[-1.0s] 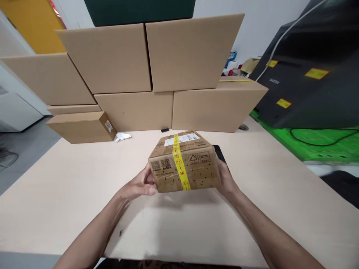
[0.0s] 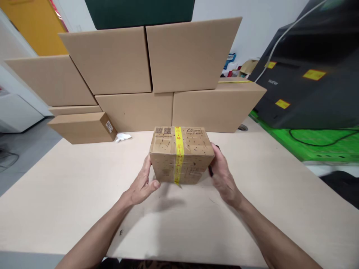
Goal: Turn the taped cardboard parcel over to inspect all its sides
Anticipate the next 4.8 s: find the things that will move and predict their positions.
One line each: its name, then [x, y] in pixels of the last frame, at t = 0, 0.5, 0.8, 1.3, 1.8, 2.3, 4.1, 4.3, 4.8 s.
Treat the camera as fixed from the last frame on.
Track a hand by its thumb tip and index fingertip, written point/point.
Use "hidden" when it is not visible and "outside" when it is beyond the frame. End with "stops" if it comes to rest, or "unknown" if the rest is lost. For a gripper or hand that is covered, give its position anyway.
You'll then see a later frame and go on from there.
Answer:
cardboard parcel with yellow tape: [181, 155] [181, 154] [181, 155] [180, 155] [180, 176] [184, 184] [180, 155] [181, 157] [183, 165]
left hand: [158, 181]/[158, 148] [163, 170]/[161, 151] [163, 165]/[162, 151] [167, 163]/[162, 143] [159, 140]/[159, 137] [158, 173]/[154, 150] [158, 175]/[163, 165] [160, 176]/[161, 159] [154, 177]/[153, 149]

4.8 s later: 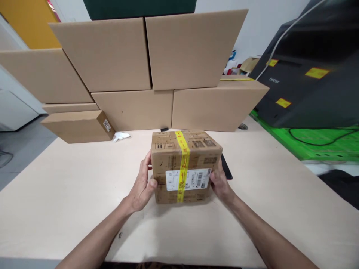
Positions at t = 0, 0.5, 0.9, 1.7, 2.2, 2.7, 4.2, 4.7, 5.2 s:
cardboard parcel with yellow tape: [183, 166] [176, 157] [176, 154] [188, 154] [193, 156] [178, 152] [168, 165] [187, 161] [180, 155]
left hand: [154, 179]/[153, 149] [150, 167]/[151, 150] [161, 182]/[147, 148] [166, 182]/[161, 153] [168, 199]/[155, 157] [158, 177]/[152, 149] [138, 165]/[143, 152] [162, 194]/[153, 153] [151, 170]/[149, 150]
right hand: [208, 168]/[199, 153] [201, 161]/[192, 154] [204, 171]/[196, 151] [215, 163]/[209, 149] [218, 162]/[206, 154] unknown

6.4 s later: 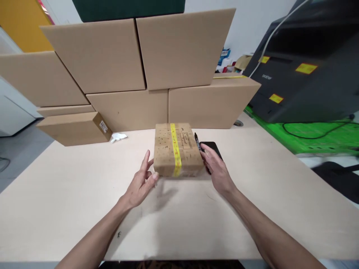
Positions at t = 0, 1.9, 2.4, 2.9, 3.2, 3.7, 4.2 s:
cardboard parcel with yellow tape: [178, 149] [186, 158] [165, 147] [168, 149] [181, 163] [180, 164] [178, 168]
left hand: [155, 173]/[147, 149] [174, 207]/[167, 162] [137, 165]/[126, 139] [160, 174]/[135, 140] [158, 189]/[147, 143] [156, 190]/[145, 147] [157, 195]/[135, 148]
right hand: [206, 152]/[200, 144] [206, 159]/[194, 146] [186, 175]/[183, 155] [194, 165]/[203, 141] [202, 180]/[213, 134] [200, 186]/[206, 141] [199, 184]/[201, 160]

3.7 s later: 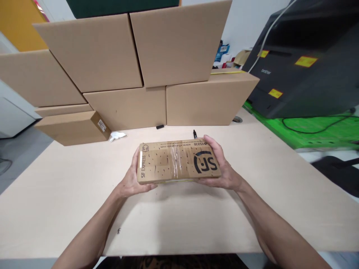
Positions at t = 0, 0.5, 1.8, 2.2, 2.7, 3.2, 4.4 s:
cardboard parcel with yellow tape: [178, 161] [176, 165] [171, 163] [173, 159] [177, 154] [173, 136] [172, 154]
left hand: [155, 187]/[143, 145] [156, 192]/[133, 146] [133, 150]/[141, 144] [140, 155]/[146, 141] [146, 157]/[146, 149] [140, 151]/[150, 151] [137, 153]/[142, 155]
right hand: [198, 183]/[203, 137] [198, 181]/[198, 156] [196, 151]/[192, 143] [205, 149]/[196, 138] [211, 146]/[199, 136] [214, 145]/[202, 138] [213, 150]/[206, 140]

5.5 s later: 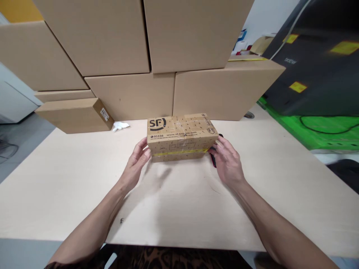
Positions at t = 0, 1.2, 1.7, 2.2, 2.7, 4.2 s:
left hand: [149, 150]/[150, 137] [151, 156]/[146, 137] [154, 151]/[153, 139] [158, 159]/[151, 140] [156, 158]/[146, 137] [155, 155]/[149, 136]
right hand: [216, 142]/[212, 135] [225, 146]/[214, 138] [214, 143]/[205, 139] [214, 142]/[209, 139] [232, 137]/[222, 131] [221, 136]/[218, 135]

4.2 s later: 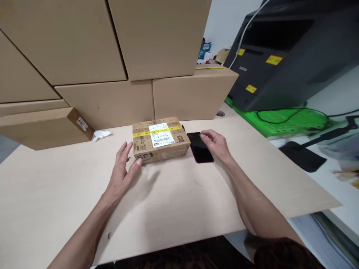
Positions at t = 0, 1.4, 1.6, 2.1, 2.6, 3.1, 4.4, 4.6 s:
black marker pen: hidden [204, 129] [211, 133] [215, 132] [196, 137] [198, 130] [211, 138] [198, 133]
left hand: [141, 161]/[133, 143] [147, 168]/[147, 151] stops
right hand: [199, 135]/[197, 134] [212, 127]/[213, 128] [224, 121]/[219, 131] [209, 134]/[212, 129] [180, 135]/[183, 138] [175, 129]/[182, 136] [190, 135]/[193, 140] [181, 132]/[187, 139]

